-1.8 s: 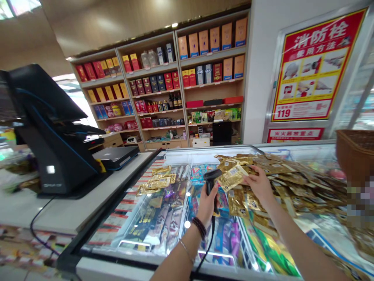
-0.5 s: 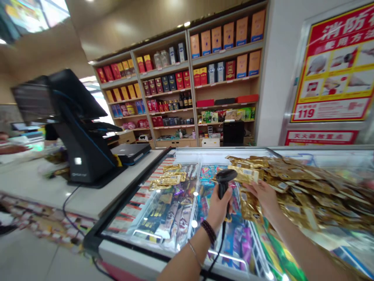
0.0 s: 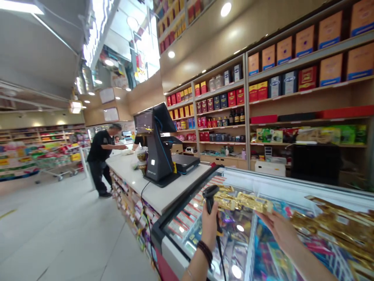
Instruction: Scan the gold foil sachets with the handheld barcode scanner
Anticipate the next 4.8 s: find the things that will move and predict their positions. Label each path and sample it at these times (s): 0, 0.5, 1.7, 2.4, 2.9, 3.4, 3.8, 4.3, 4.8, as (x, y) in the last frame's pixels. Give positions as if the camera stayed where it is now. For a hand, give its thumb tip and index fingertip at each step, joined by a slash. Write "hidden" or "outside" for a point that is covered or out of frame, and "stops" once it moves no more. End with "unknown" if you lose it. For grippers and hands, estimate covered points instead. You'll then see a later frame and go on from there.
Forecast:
black handheld barcode scanner: (210, 200) (208, 199) (292, 228) (312, 242) (303, 237) (219, 205) (201, 205) (251, 201) (315, 237)
gold foil sachet: hidden hidden (354, 234) (367, 234) (362, 233) (260, 214) (224, 202) hidden hidden
left hand: (218, 199)/(215, 206) (216, 198)/(212, 205) (312, 237)/(299, 242) (340, 259)/(314, 256) (329, 253)/(308, 251) (226, 206)/(224, 212) (208, 204)/(206, 209) (266, 206)/(256, 210) (343, 250)/(318, 249)
right hand: (262, 208)/(266, 209) (271, 205)/(271, 205) (367, 237)/outside outside outside (262, 213)/(268, 209) (240, 200)/(240, 197) outside outside/(351, 250)

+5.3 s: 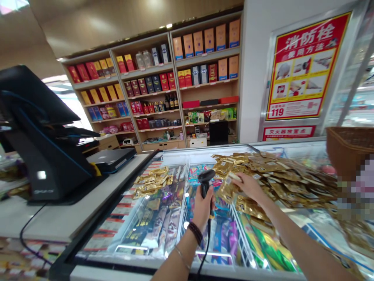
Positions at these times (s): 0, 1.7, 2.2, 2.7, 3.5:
black handheld barcode scanner: (205, 183) (193, 184) (131, 198) (154, 185) (210, 184)
gold foil sachet: (229, 187) (223, 178) (155, 186) hidden hidden
left hand: (214, 184)/(209, 190) (199, 185)/(196, 190) (136, 196)/(139, 202) (162, 185)/(161, 192) (218, 185)/(213, 189)
right hand: (231, 181)/(235, 182) (228, 180)/(229, 177) (163, 187)/(167, 182) unknown

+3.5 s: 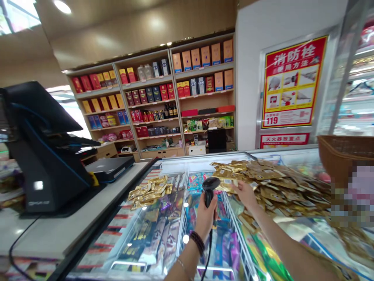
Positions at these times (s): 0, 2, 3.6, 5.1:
black handheld barcode scanner: (209, 191) (217, 193) (149, 205) (203, 188)
left hand: (217, 193)/(213, 197) (226, 198)/(219, 201) (155, 202)/(156, 209) (213, 189)/(207, 195)

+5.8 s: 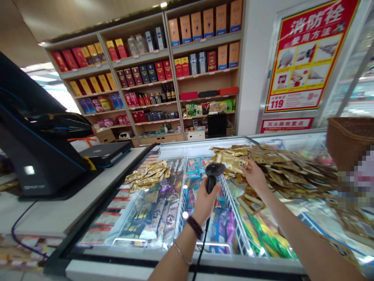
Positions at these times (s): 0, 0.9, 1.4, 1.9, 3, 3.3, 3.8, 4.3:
black handheld barcode scanner: (213, 176) (201, 175) (144, 186) (157, 179) (217, 178) (217, 178) (219, 179) (213, 178)
gold foil sachet: (233, 163) (189, 170) (165, 173) hidden hidden hidden hidden hidden
left hand: (222, 181)/(214, 185) (208, 176)/(204, 181) (149, 184)/(153, 189) (166, 177)/(165, 184) (227, 182)/(219, 185) (227, 184)/(220, 186) (228, 185)/(221, 186) (224, 182)/(216, 185)

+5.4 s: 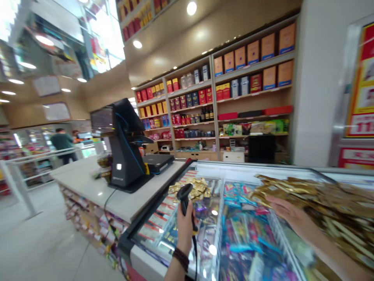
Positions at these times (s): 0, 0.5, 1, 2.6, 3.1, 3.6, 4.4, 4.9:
black handheld barcode scanner: (184, 198) (238, 197) (268, 208) (213, 195) (171, 197) (179, 194) (223, 198) (257, 200)
gold foil sachet: hidden (335, 254) (302, 202) (256, 202) (197, 183) hidden hidden hidden
gold foil sachet: hidden hidden hidden hidden hidden hidden (341, 209) (306, 199)
left hand: (193, 198)/(190, 207) (251, 205)/(240, 208) (283, 212)/(270, 214) (221, 196)/(217, 202) (177, 196)/(176, 201) (186, 194)/(183, 200) unknown
right hand: (270, 206)/(268, 200) (344, 268)/(336, 244) (303, 205)/(315, 209) (267, 205)/(270, 203) (204, 185)/(206, 183) (249, 185)/(248, 184) (342, 208)/(342, 207) (323, 205)/(322, 196)

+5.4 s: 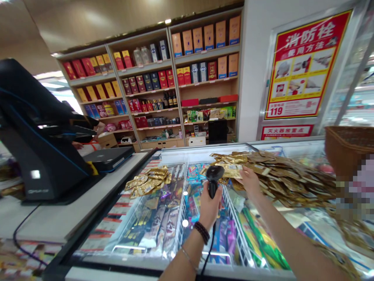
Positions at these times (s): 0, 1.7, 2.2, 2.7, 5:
black handheld barcode scanner: (213, 180) (128, 191) (135, 191) (189, 174) (207, 182)
gold foil sachet: (231, 171) (171, 170) hidden hidden hidden
gold foil sachet: hidden hidden hidden (238, 174) (228, 173)
left hand: (223, 184)/(216, 186) (134, 188)/(136, 193) (141, 190)/(143, 197) (198, 175)/(193, 182) (215, 182)/(210, 188)
right hand: (239, 167)/(240, 168) (175, 171)/(178, 165) (183, 169)/(183, 167) (238, 176)/(241, 172) (232, 177)/(234, 174)

